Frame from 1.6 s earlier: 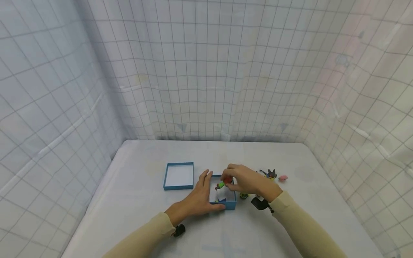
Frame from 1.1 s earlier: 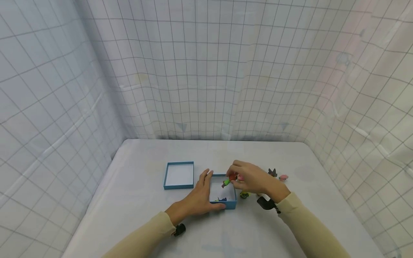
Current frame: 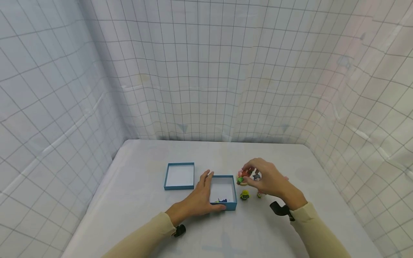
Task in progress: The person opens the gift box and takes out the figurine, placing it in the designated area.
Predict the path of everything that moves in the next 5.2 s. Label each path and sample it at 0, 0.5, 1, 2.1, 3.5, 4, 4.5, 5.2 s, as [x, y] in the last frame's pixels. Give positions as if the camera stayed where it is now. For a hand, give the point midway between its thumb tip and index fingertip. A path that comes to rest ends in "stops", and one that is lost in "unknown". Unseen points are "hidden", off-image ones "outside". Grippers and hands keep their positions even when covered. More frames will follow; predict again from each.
red-haired figurine in green: [243, 178] [252, 176] [259, 175] [274, 177] [274, 188] stops
right hand: [237, 175] [245, 174] [252, 171] [267, 173] [265, 185] stops

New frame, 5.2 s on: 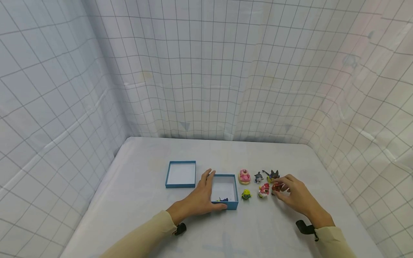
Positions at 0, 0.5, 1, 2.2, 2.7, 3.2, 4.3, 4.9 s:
right hand: [267, 187] [269, 186] [268, 184] [248, 182] [235, 185] [223, 189] [215, 199] [216, 199]

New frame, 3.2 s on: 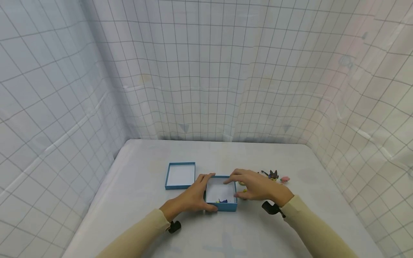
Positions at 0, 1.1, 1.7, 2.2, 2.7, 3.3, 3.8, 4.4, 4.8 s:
purple and yellow figurine: [223, 201] [223, 201] [219, 201] [218, 199] [219, 198] [218, 198] [219, 196] [220, 193] [221, 191]
right hand: [223, 190] [214, 200] [216, 200] [215, 197] [211, 194] [208, 198] [208, 196] [209, 192] [210, 189]

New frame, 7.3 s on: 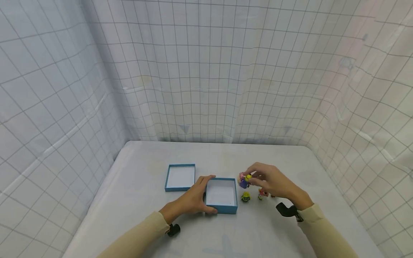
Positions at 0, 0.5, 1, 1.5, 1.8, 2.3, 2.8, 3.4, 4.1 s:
purple and yellow figurine: [246, 181] [256, 178] [266, 175] [276, 173] [281, 175] [289, 180] [290, 187] [288, 191] hidden
right hand: [240, 178] [250, 177] [261, 175] [272, 174] [277, 175] [284, 180] [283, 186] [282, 190] unknown

